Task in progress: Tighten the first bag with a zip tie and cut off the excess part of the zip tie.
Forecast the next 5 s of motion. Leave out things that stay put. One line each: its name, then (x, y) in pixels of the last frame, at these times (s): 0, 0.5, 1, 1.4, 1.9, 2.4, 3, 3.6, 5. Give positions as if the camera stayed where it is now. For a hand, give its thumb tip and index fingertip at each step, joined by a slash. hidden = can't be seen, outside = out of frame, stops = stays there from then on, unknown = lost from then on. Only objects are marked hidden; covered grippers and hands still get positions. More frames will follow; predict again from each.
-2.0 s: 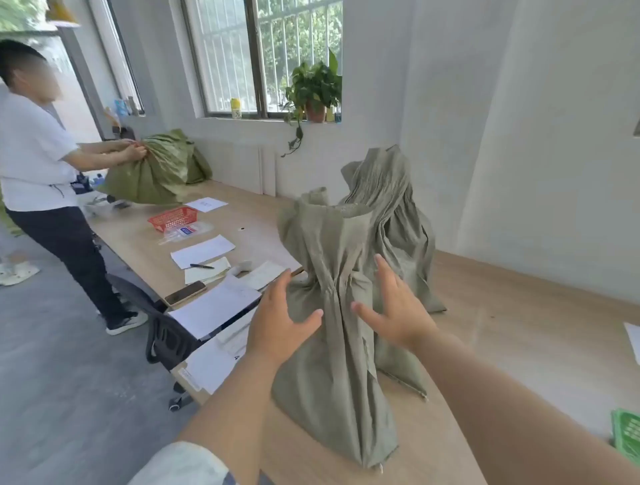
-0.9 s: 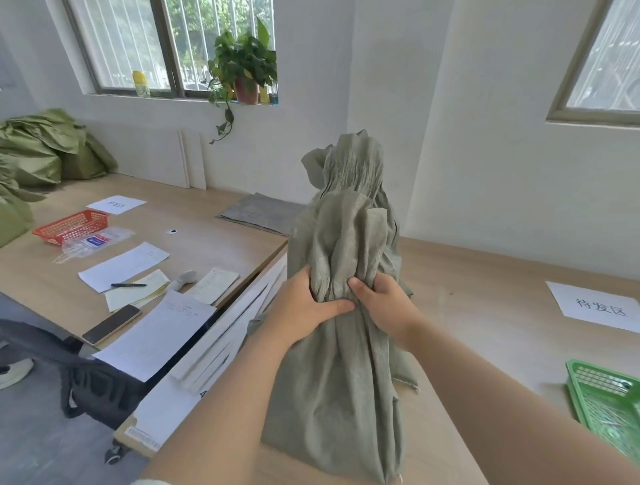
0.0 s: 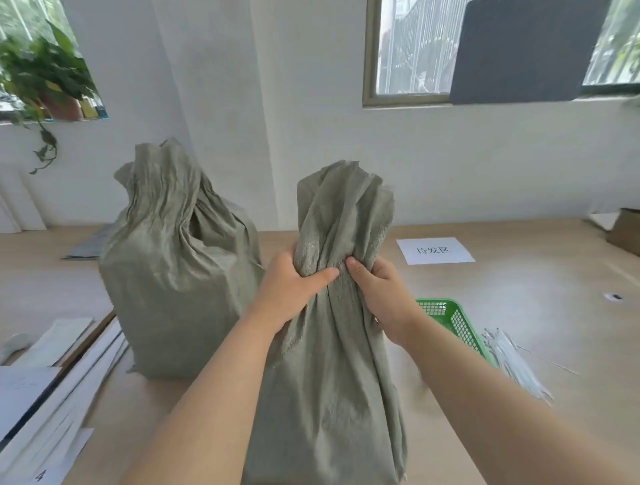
grey-green woven sack: (332, 350) (401, 341) (403, 336) (417, 336) (409, 336) (412, 330) (418, 325) (416, 317) (411, 337)
white zip tie: hidden hidden hidden hidden hidden hidden (500, 352) (491, 355) (440, 270)
left hand: (338, 270)/(330, 251) (402, 267)/(403, 249) (426, 290)/(400, 254) (437, 304)/(407, 241) (409, 301)/(412, 279) (429, 277)/(422, 276) (435, 277)/(423, 270) (434, 272)/(426, 264) (431, 267)/(419, 263)
right hand: (348, 259)/(336, 258) (391, 263)/(386, 256) (399, 259)/(397, 254) (414, 254)/(407, 251) (388, 259)/(393, 254) (445, 279)/(440, 269) (523, 366)/(517, 359) (510, 385)/(505, 385) (452, 288)/(451, 288)

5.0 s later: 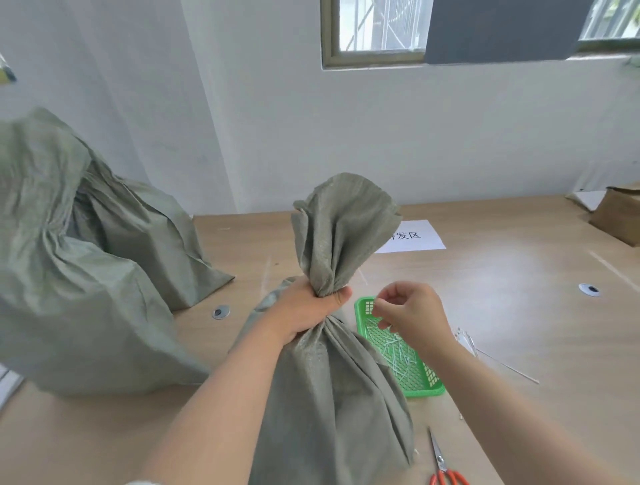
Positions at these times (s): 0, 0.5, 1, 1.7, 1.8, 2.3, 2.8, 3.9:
grey-green woven sack: (328, 370) (323, 370) (321, 375) (314, 377) (314, 378) (309, 378) (311, 371) (311, 369)
white zip tie: (368, 285) (340, 296) (340, 290) (340, 297) (338, 296) (335, 304) (328, 303) hidden
left hand: (352, 285)/(344, 276) (341, 290)/(335, 298) (336, 304)/(333, 310) (342, 290)/(336, 280) (340, 288)/(342, 274) (337, 308)/(323, 300) (327, 313)/(319, 284) (317, 322)/(300, 285)
right hand: (380, 309)/(377, 310) (337, 299)/(336, 303) (352, 272)/(348, 272) (321, 301)/(318, 306) (314, 305)/(315, 312) (319, 316)/(315, 321) (318, 308)/(317, 305) (313, 314)/(310, 311)

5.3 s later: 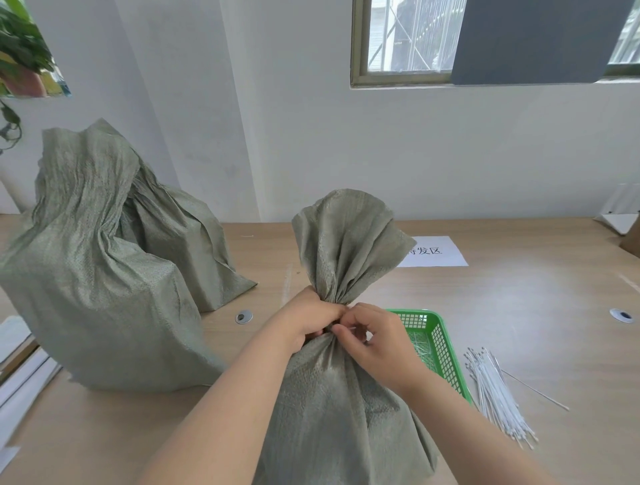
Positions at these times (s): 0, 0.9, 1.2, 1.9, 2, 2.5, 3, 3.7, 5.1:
white zip tie: hidden (350, 319) (348, 320) (336, 325) (335, 327) (335, 329) (334, 327) (345, 327) (345, 323)
left hand: (350, 312)/(350, 308) (351, 321)/(347, 313) (351, 318)/(352, 309) (352, 320)/(344, 326) (352, 324)/(346, 328) (349, 326)/(346, 328) (350, 324)/(346, 326) (356, 328)/(351, 319) (344, 332)/(347, 318)
right hand: (337, 326)/(344, 333) (355, 328)/(350, 322) (357, 326)/(349, 318) (351, 320)/(348, 313) (351, 322)/(347, 314) (349, 323)/(348, 316) (350, 324)/(344, 317) (356, 323)/(354, 326) (350, 327)/(350, 341)

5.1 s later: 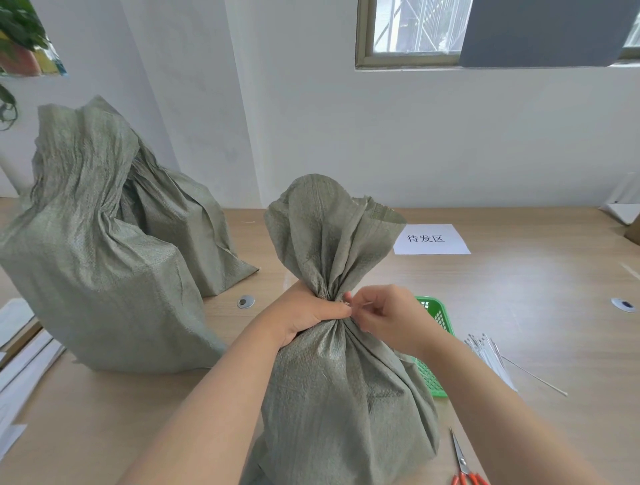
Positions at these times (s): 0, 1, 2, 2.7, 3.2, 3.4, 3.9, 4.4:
white zip tie: (350, 306) (356, 309) (346, 316) (348, 320) (358, 303) (356, 298) (361, 292) (359, 291)
orange-handled scissors: (464, 470) (464, 470) (464, 470) (464, 470) (464, 470) (464, 470) (464, 470) (483, 475)
left hand: (349, 315)/(351, 301) (351, 312)/(352, 303) (346, 315)/(345, 298) (344, 321)/(348, 304) (348, 308)/(351, 297) (355, 304)/(352, 289) (354, 298)/(351, 286) (352, 300)/(347, 288)
right hand: (355, 311)/(355, 323) (375, 310)/(398, 312) (354, 311)/(378, 318) (359, 316)/(383, 321) (367, 315)/(373, 308) (392, 326)/(399, 311) (447, 433)/(449, 427) (466, 482)/outside

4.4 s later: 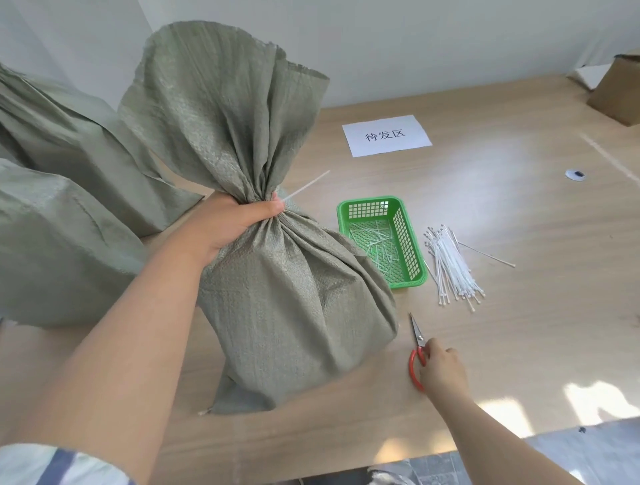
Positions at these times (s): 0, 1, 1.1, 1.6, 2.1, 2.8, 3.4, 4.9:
grey-green woven sack: (285, 265) (283, 273) (283, 274) (282, 274) (274, 272) (272, 272) (272, 271) (277, 264)
white zip tie: (292, 195) (287, 200) (287, 200) (284, 199) (284, 199) (284, 200) (268, 208) (265, 210)
orange-handled scissors: (420, 355) (327, 286) (266, 267) (122, 278) (174, 257) (213, 257) (285, 263) (402, 359)
left hand: (284, 206)/(279, 193) (269, 213)/(275, 199) (271, 210)/(274, 194) (270, 208)/(268, 188) (268, 206)/(267, 187) (270, 208)/(267, 190) (267, 209)/(262, 188) (261, 210)/(259, 194)
right hand: (421, 354)/(426, 357) (369, 257)/(375, 251) (349, 246)/(356, 241) (290, 244)/(301, 258) (273, 241)/(283, 253) (271, 239)/(285, 251) (304, 252)/(316, 253) (408, 369)/(406, 357)

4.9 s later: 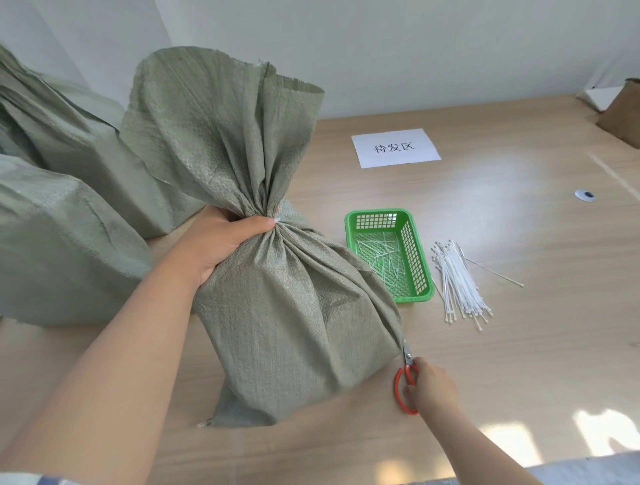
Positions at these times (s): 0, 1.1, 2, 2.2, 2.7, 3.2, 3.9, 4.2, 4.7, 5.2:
grey-green woven sack: (285, 275) (285, 287) (278, 292) (247, 271) (222, 117) (271, 57) (278, 92) stops
white zip tie: (276, 220) (277, 50) stops
left hand: (273, 221)/(271, 204) (210, 316)/(191, 261) (236, 400)/(224, 338) (199, 386)/(193, 312) (187, 213)/(167, 160) (249, 116)/(242, 95) (269, 133)/(262, 124) (269, 132)/(258, 119) (264, 130)/(244, 107) (253, 134)/(227, 105)
right hand: (412, 387)/(410, 374) (323, 301)/(331, 245) (324, 359)/(331, 299) (297, 343)/(304, 287) (275, 195)/(283, 152) (305, 108)/(310, 81) (303, 129)/(308, 107) (304, 128)/(310, 106) (305, 120)/(321, 88) (289, 124)/(302, 83)

